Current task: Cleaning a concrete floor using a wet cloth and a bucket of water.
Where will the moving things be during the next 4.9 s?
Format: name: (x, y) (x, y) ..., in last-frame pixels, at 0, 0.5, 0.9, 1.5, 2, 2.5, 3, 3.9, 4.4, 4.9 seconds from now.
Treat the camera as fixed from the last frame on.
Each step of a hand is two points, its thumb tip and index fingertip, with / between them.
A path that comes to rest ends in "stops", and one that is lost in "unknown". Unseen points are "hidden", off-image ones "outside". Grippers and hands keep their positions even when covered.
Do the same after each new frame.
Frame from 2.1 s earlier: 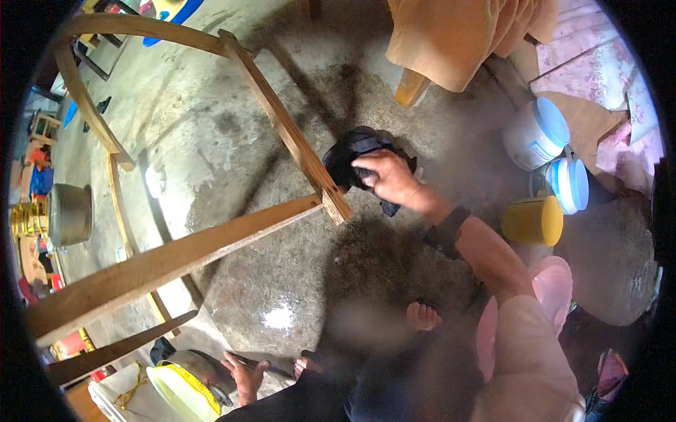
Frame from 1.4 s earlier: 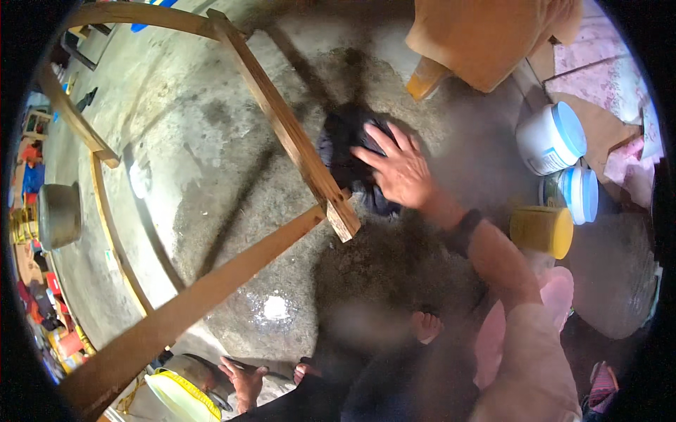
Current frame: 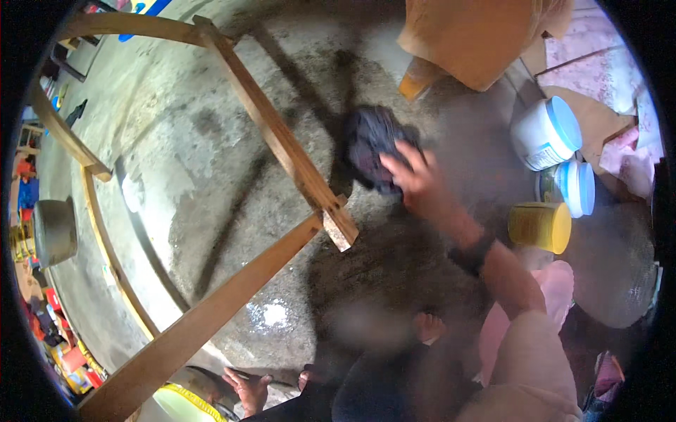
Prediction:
dark wet cloth: (378, 148) (351, 76) (386, 196) (310, 269) (320, 266) (231, 154) (250, 155) (254, 117) (265, 132) (277, 147)
left hand: (273, 381)/(227, 366) (275, 376)/(228, 363) (274, 379)/(226, 367) (269, 378)/(244, 367) (332, 305)/(338, 276) (242, 179)/(228, 153) (268, 168)/(261, 137) (266, 140)/(265, 114) (273, 147)/(273, 118) (250, 215)/(224, 180)
right hand: (401, 177)/(386, 156) (377, 93)/(361, 68) (414, 238)/(395, 215) (350, 286)/(323, 282) (396, 218)/(390, 184) (394, 223)/(386, 186) (395, 221)/(383, 187) (402, 194)/(398, 148) (402, 193)/(399, 148) (350, 158)/(330, 124)

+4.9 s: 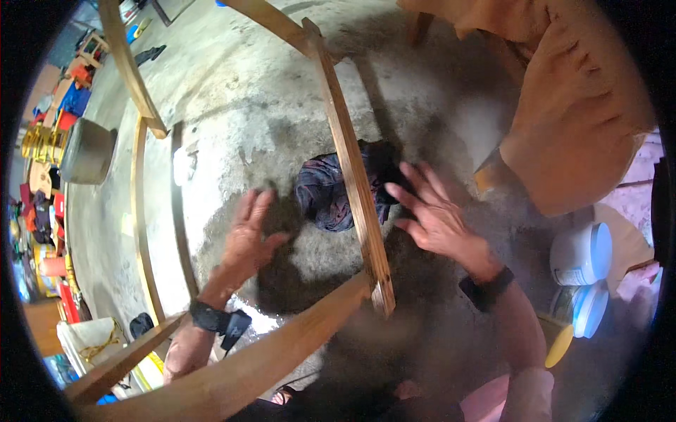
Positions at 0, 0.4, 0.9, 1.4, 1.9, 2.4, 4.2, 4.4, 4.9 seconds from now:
dark wet cloth: (336, 188) (327, 143) (344, 221) (335, 226) (325, 139) (382, 74) (321, 158) (447, 107) (303, 147)
left hand: (287, 241)/(272, 197) (269, 258)/(251, 201) (271, 261)/(255, 204) (265, 263)/(249, 207) (268, 260)/(253, 204) unknown
right hand: (400, 224)/(394, 186) (349, 151)/(339, 124) (372, 219)/(361, 209) (367, 244)/(356, 222) (371, 164)/(353, 147) (412, 85)/(397, 64) (369, 165)/(352, 155) (449, 142)/(446, 127) (336, 154)/(328, 135)

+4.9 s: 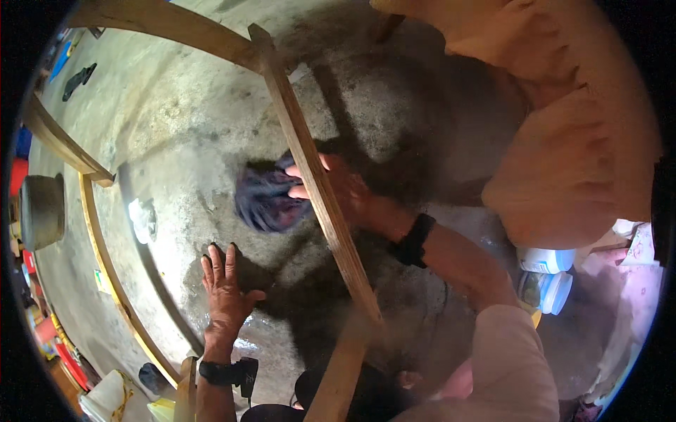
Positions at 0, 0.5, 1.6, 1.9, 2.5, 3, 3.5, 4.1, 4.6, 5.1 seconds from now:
dark wet cloth: (277, 195) (309, 95) (407, 131) (400, 145) (467, 144) (418, 242) (413, 124) (320, 179) (352, 140) (409, 283)
right hand: (310, 192)/(299, 172) (324, 131)/(321, 116) (424, 156)/(422, 132) (418, 188)/(412, 167) (484, 192)/(488, 172) (425, 283)/(429, 258) (421, 145)/(431, 120) (360, 200)/(339, 187) (381, 172)/(365, 154) (432, 315)/(423, 298)

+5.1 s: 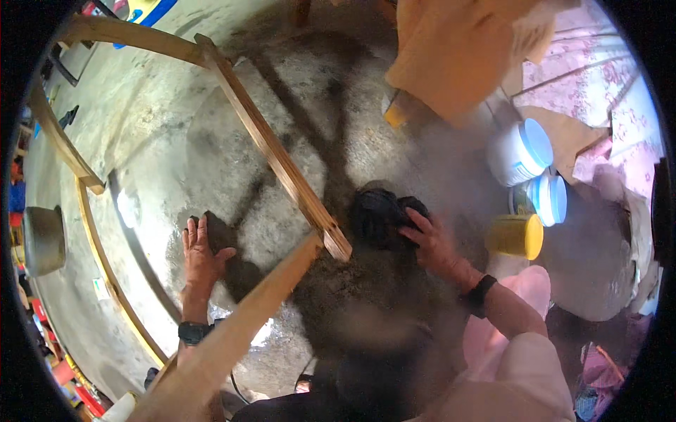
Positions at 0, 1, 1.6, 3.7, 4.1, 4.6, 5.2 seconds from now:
dark wet cloth: (386, 218) (343, 252) (296, 273) (272, 179) (277, 113) (228, 232) (197, 271)
left hand: (232, 256)/(202, 216) (363, 324)/(352, 288) (314, 323)/(310, 292) (281, 216)/(286, 183) (298, 162)/(299, 133) (253, 270)/(239, 242) (236, 290)/(209, 269)
right hand: (422, 249)/(405, 231) (378, 303)/(367, 282) (530, 391)/(530, 373) (492, 407)/(485, 390) (501, 421)/(494, 410) (485, 414)/(479, 400) (495, 416)/(487, 400)

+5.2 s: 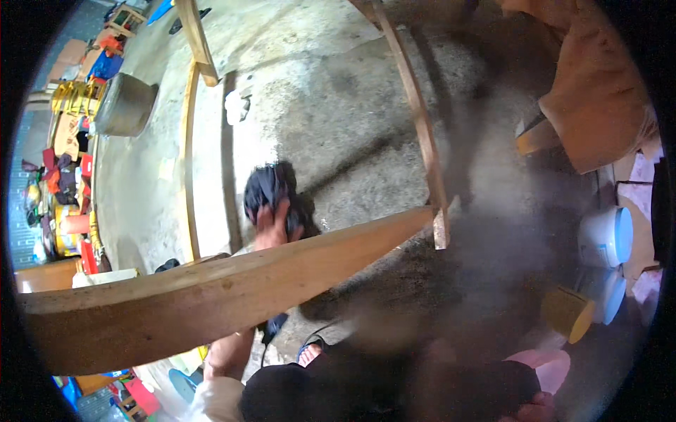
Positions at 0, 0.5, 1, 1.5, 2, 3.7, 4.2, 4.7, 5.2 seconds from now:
dark wet cloth: (272, 197) (292, 119) (373, 201) (407, 245) (403, 253) (526, 182) (540, 176) (552, 186) (534, 202)
left hand: (300, 233)/(286, 201) (319, 140)/(310, 116) (352, 242)/(372, 214) (406, 273)/(421, 240) (377, 316)/(395, 296) (309, 262)/(296, 215) (303, 265)/(294, 221) stops
right hand: outside outside outside outside (414, 299)/(411, 269) (533, 209)/(527, 189) (554, 158)/(551, 149) (568, 155)/(570, 142) (534, 230)/(537, 206)

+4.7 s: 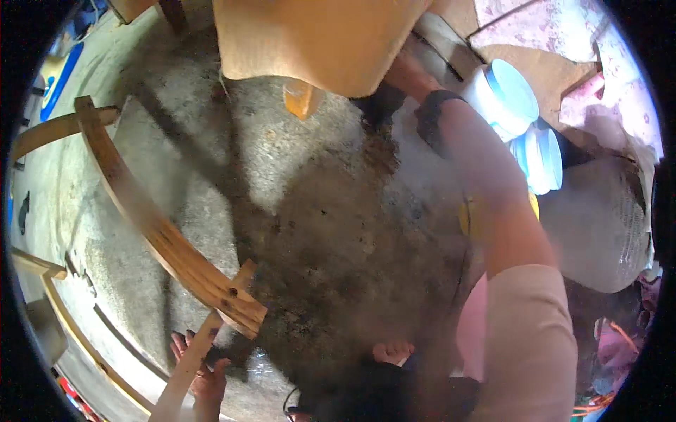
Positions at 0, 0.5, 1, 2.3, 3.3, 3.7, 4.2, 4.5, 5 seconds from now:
dark wet cloth: (378, 104) (363, 142) (369, 106) (332, 123) (335, 127) (273, 187) (253, 167) (327, 164) (319, 172)
right hand: (374, 63)/(366, 50) (385, 166)/(370, 143) (385, 104)/(378, 87) (333, 100)/(326, 84) (350, 123)/(337, 102) (304, 201)/(271, 186) (282, 190)/(258, 169) (350, 161)/(332, 138) (341, 194)/(321, 174)

